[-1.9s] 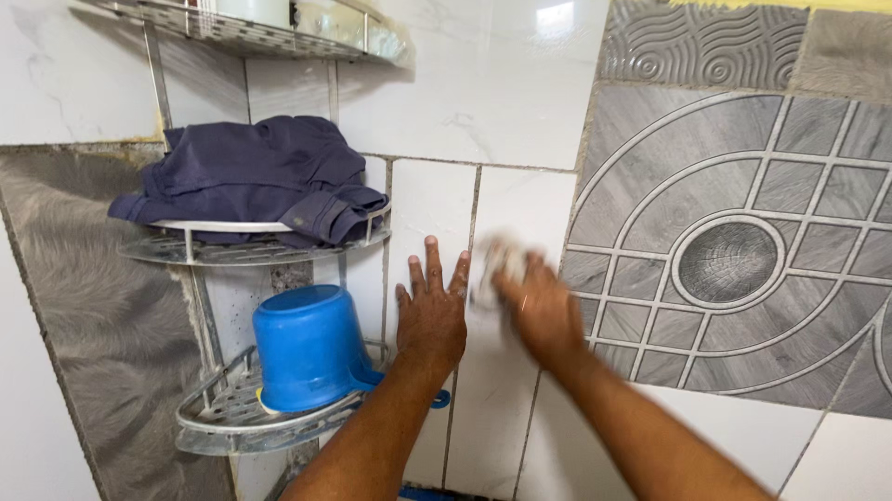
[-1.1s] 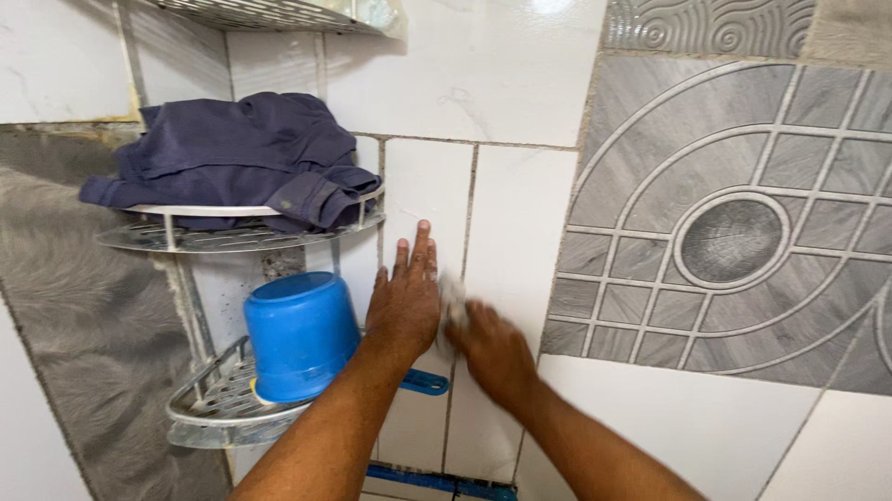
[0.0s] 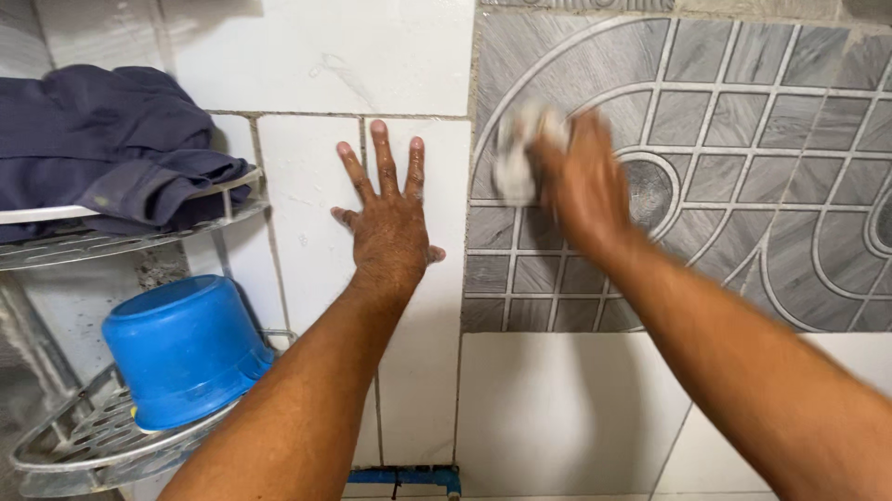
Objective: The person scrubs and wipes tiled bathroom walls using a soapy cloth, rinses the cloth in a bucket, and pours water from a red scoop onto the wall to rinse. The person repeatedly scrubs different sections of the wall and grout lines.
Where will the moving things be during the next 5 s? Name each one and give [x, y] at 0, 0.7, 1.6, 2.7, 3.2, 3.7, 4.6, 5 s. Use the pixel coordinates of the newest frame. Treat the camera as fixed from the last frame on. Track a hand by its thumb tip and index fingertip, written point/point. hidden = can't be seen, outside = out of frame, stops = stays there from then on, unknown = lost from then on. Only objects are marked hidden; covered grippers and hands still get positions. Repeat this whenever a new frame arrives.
white soapy cloth with gray scourer: [525, 150] [563, 255] [497, 250] [625, 223] [535, 311] [587, 125] [492, 185] [693, 24]
left hand: [443, 258]/[417, 140] [442, 264]/[417, 141] [441, 261]/[413, 138] [446, 262]/[416, 138] [448, 261]/[418, 139] [451, 256]/[423, 136] [438, 257]/[411, 144] [441, 191]/[386, 67]
right hand: [542, 159]/[534, 145] [582, 261]/[576, 240] [527, 284]/[500, 259] [635, 261]/[622, 241] [576, 326]/[538, 314] [585, 179]/[607, 137] [521, 221]/[490, 187] [672, 88]/[695, 20]

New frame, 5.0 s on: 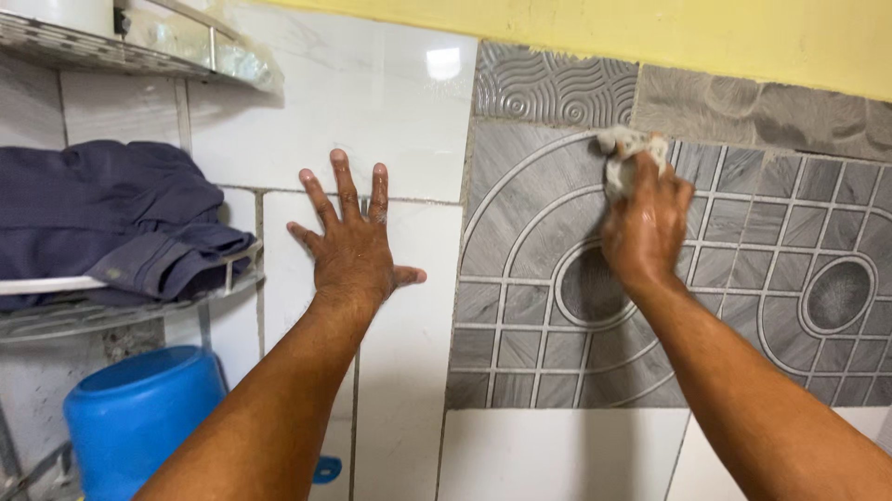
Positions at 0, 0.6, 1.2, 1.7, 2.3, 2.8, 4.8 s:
white soapy cloth with gray scourer: [630, 154] [647, 166] [564, 86] [448, 20] [432, 44] [309, 120] [394, 268]
left hand: [423, 278]/[379, 168] [400, 245]/[370, 115] [400, 248]/[370, 121] [393, 249]/[363, 122] [392, 250]/[332, 130] [382, 255]/[308, 153] [343, 260]/[303, 142]
right hand: [618, 200]/[632, 152] [629, 188]/[638, 150] [600, 139]/[582, 80] [473, 83]/[453, 15] [438, 101]/[408, 21] [359, 166]/[321, 154] [408, 297]/[384, 270]

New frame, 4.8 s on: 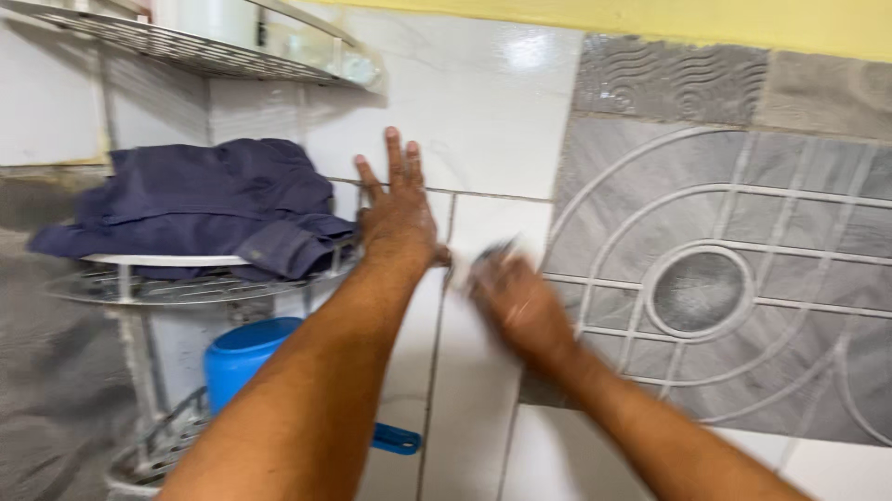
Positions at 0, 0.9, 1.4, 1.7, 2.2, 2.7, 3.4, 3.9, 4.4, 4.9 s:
white soapy cloth with gray scourer: [488, 264] [513, 344] [477, 101] [488, 180] [618, 127] [811, 169] [736, 85] [748, 62] outside [625, 244]
left hand: [438, 254]/[406, 141] [457, 265]/[399, 148] [456, 269]/[404, 154] [461, 265]/[402, 147] [454, 264]/[393, 146] [557, 229]/[539, 92] [569, 239]/[546, 103] [579, 242]/[558, 106] [576, 246]/[551, 110] [572, 238]/[551, 103]
right hand: [500, 294]/[479, 267] [545, 351]/[495, 343] [508, 136]/[485, 97] [541, 192]/[514, 175] [628, 173]/[621, 133] [814, 205]/[830, 176] [766, 131]/[765, 71] [783, 101]/[785, 49] outside [674, 276]/[657, 238]

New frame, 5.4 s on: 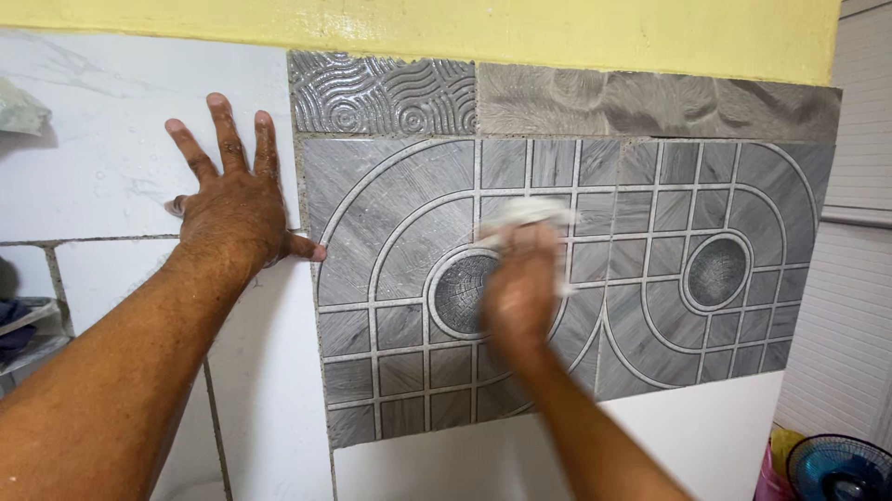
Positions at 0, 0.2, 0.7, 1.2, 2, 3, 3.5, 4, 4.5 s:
white soapy cloth with gray scourer: [530, 223] [375, 347] [576, 229] [551, 169] [481, 173] [227, 231] [278, 245] [157, 248] [241, 398]
left hand: [326, 259]/[263, 113] [323, 259]/[260, 111] [322, 258]/[260, 109] [318, 258]/[255, 110] [288, 295]/[234, 154] [241, 344]/[199, 231] [257, 282]/[280, 227] [181, 269]/[154, 222] [282, 406]/[236, 363]
right hand: [495, 279]/[502, 245] [413, 349]/[389, 321] [494, 266]/[486, 221] [548, 207]/[548, 172] [477, 217]/[473, 175] [259, 266]/[262, 222] [372, 227]/[378, 209] [363, 272]/[380, 235] [363, 276]/[382, 230]

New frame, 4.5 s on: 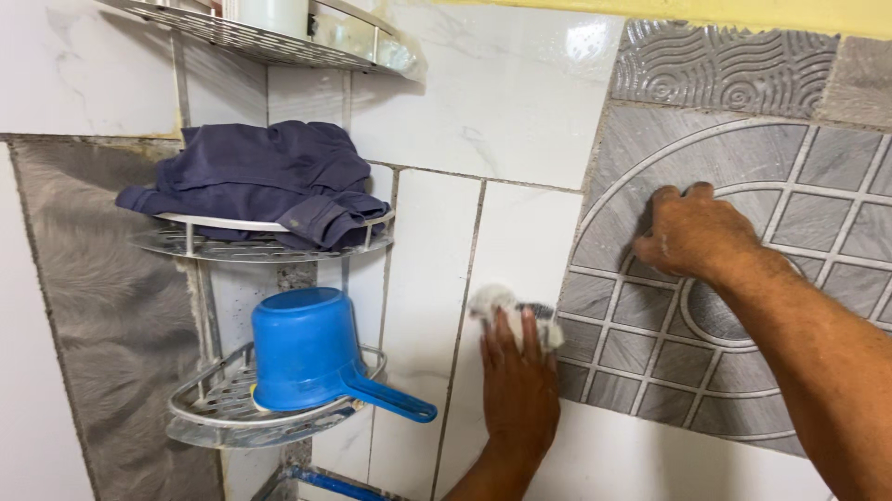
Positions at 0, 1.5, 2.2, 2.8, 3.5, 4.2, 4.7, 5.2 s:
white soapy cloth with gray scourer: [517, 319] [537, 290] [568, 300] [635, 304] outside outside [738, 282] [642, 132]
left hand: [544, 336]/[520, 290] [536, 309]/[529, 261] [548, 262]/[553, 248] [607, 285]/[604, 278] [596, 251]/[575, 133] [607, 263]/[583, 133] [601, 270]/[587, 137] [596, 272]/[583, 144]
right hand: [638, 245]/[665, 204] [641, 259]/[660, 213] [597, 275]/[555, 288] [669, 286]/[647, 264] outside outside [768, 299]/[752, 262] [670, 179]/[670, 140]

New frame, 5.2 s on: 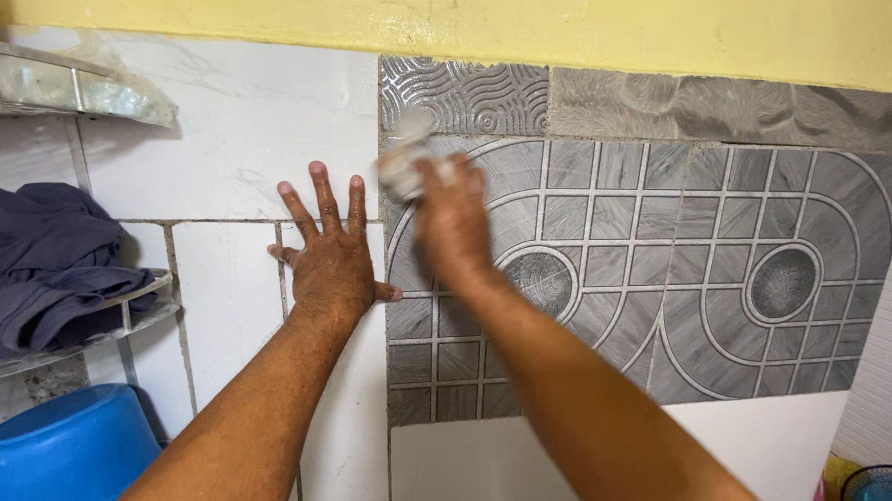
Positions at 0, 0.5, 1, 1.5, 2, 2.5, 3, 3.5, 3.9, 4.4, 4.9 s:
white soapy cloth with gray scourer: [408, 166] [640, 146] [444, 407] [586, 302] [634, 339] [410, 443] [438, 255] [439, 338] [393, 413] [479, 324] [572, 389]
left hand: [398, 302]/[357, 183] [397, 301]/[348, 180] [406, 304]/[359, 180] [411, 309]/[365, 188] [416, 323]/[375, 207] [398, 335]/[368, 214] [364, 320]/[363, 215] [348, 325]/[360, 223] [314, 304]/[365, 230] [318, 313]/[359, 228] [376, 347]/[377, 228]
right hand: [442, 204]/[433, 170] [607, 217]/[615, 191] [477, 409]/[452, 384] [580, 332]/[582, 302] [657, 357]/[664, 326] [443, 456]/[415, 427] [459, 293]/[451, 258] [471, 349]/[455, 315] [431, 428]/[406, 400] [492, 358]/[490, 324] [598, 409]/[597, 375]

